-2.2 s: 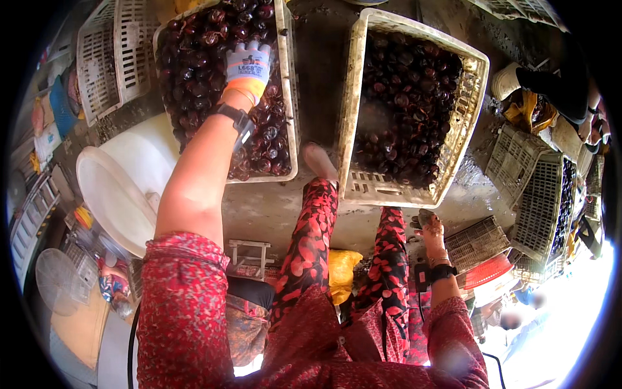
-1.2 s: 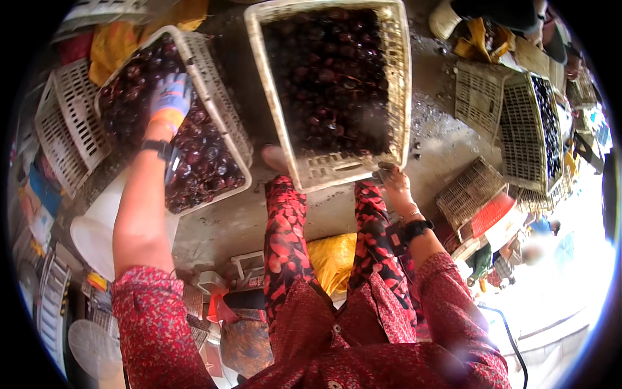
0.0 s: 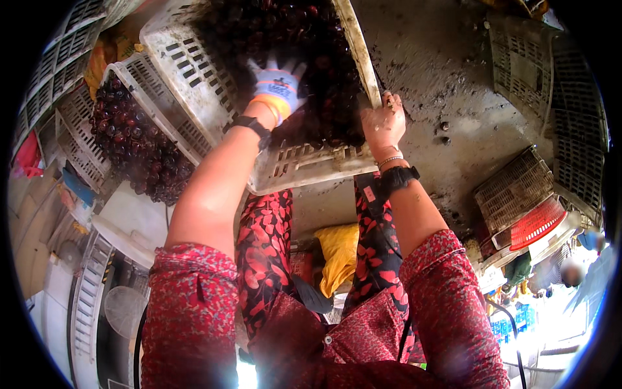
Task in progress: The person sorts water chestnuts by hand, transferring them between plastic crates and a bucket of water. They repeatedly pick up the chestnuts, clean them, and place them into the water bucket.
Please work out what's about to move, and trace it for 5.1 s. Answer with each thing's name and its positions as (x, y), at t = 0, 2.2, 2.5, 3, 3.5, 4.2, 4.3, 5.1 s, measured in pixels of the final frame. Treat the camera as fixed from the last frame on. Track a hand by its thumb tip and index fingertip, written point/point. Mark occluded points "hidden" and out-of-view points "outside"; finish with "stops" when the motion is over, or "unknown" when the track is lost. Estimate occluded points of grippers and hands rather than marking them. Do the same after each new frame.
dirty white plastic crate of water chestnuts: (267, 83) (306, 75) (312, 75) stops
left hand: (303, 97)/(300, 64) (168, 70)/(151, 55) (294, 26)/(310, 13) (299, 5)/outside (321, 32)/(319, 34) (287, 67)/(275, 77) (280, 32)/(288, 11) (300, 165)/(324, 119)
right hand: (366, 104)/(376, 97) (293, 169)/(302, 154) (288, 188)/(283, 179) (299, 182)/(290, 164) (320, 146)/(315, 133) (300, 141)/(308, 113) (300, 146)/(298, 123) (308, 140)/(299, 135)

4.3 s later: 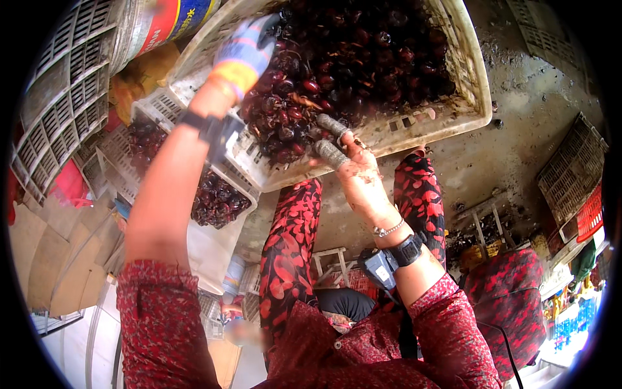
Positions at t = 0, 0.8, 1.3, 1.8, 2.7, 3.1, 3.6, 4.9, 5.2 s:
handful of dark water chestnuts: hidden (324, 167) (323, 201) (325, 179) (328, 163) (319, 169) (326, 167) (317, 193) (321, 183)
left hand: (274, 38)/(275, 16) (319, 173)/(334, 115) (259, 39)/(263, 17) (318, 177)/(332, 143) (308, 131)/(313, 96) (271, 88)/(275, 66) (264, 58)/(267, 48) (277, 130)/(266, 101) (288, 121)/(276, 89)
right hand: (323, 152)/(319, 128) (324, 143)/(317, 140) (325, 174)/(294, 176) (315, 153)/(306, 146) (327, 149)/(329, 131) (321, 174)/(308, 156) (337, 148)/(321, 127) (335, 180)/(304, 170) (347, 169)/(304, 159)

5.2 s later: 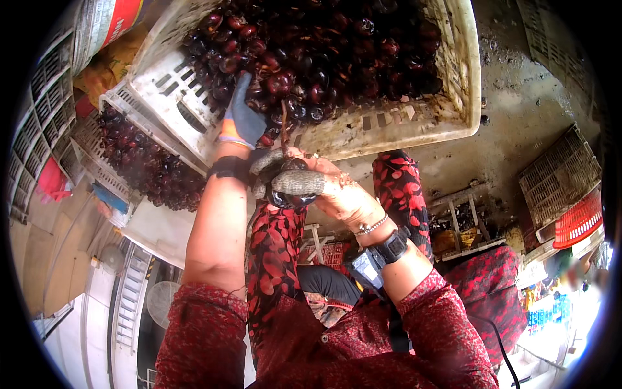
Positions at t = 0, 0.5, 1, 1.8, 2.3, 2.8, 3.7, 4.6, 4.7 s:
handful of dark water chestnuts: (288, 189) (292, 209) (278, 210) (287, 207) (290, 201) (306, 177) (322, 161) (307, 173) (310, 171)
left hand: (261, 108)/(250, 73) outside (226, 108)/(235, 104) (254, 93)/(241, 98) (267, 96)/(270, 69) (331, 16)/outside (302, 25)/outside (272, 151)/(291, 126) (269, 146)/(292, 122)
right hand: (314, 180)/(273, 158) (319, 207)/(284, 186) (296, 215)/(272, 196) (297, 210)/(279, 182) (298, 199)/(278, 179) (314, 164)/(291, 147) (349, 140)/(316, 124) (325, 158)/(301, 144) (329, 155)/(303, 143)

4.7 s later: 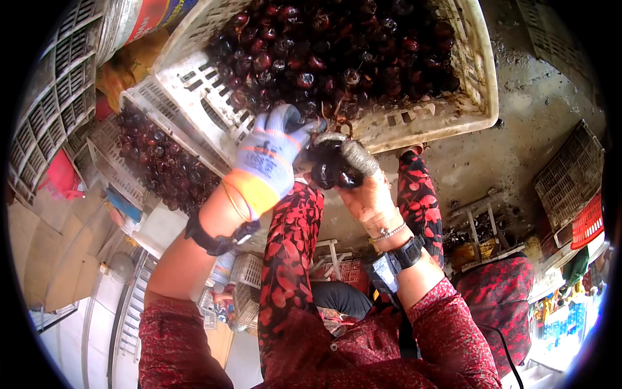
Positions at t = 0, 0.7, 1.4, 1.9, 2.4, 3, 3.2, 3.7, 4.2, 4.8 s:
handful of dark water chestnuts: (333, 166) (333, 174) (321, 208) (330, 194) (348, 179) (319, 197) (317, 199) (313, 205) (317, 201) (315, 199)
left hand: (290, 146)/(312, 121) (298, 17)/(298, 14) (295, 87)/(292, 92) (302, 110)/(300, 82) (363, 42)/(377, 14) (307, 66)/(296, 43) (282, 67)/(281, 56) (269, 96)/(269, 81) (213, 66)/(220, 42) (249, 95)/(249, 71)
right hand: (353, 148)/(325, 139) (350, 149)/(324, 140) (341, 217)/(310, 186) (343, 193)/(317, 176) (387, 178)/(339, 162) (345, 194)/(306, 176) (327, 206)/(300, 186) (320, 201)/(296, 191) (324, 197)/(297, 187) (327, 193)/(303, 182)

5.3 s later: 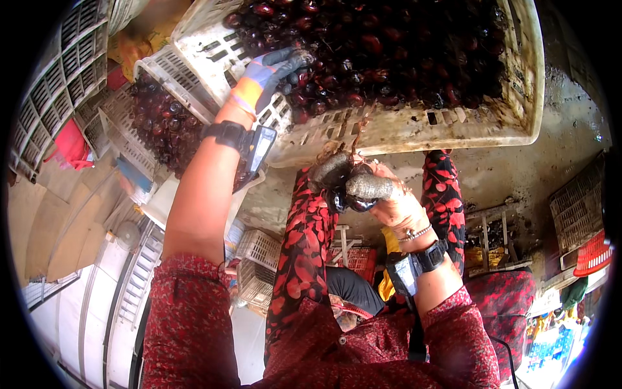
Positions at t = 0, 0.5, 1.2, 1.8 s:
dark water chestnut: (290, 76) (279, 95) (269, 94) (270, 27)
left hand: (299, 58)/(301, 53) (283, 67)/(295, 71) (267, 79)/(278, 56) (278, 33)/(264, 20)
right hand: (366, 177)/(340, 165) (360, 180)/(336, 167) (368, 162)/(342, 150) (371, 163)/(339, 151)

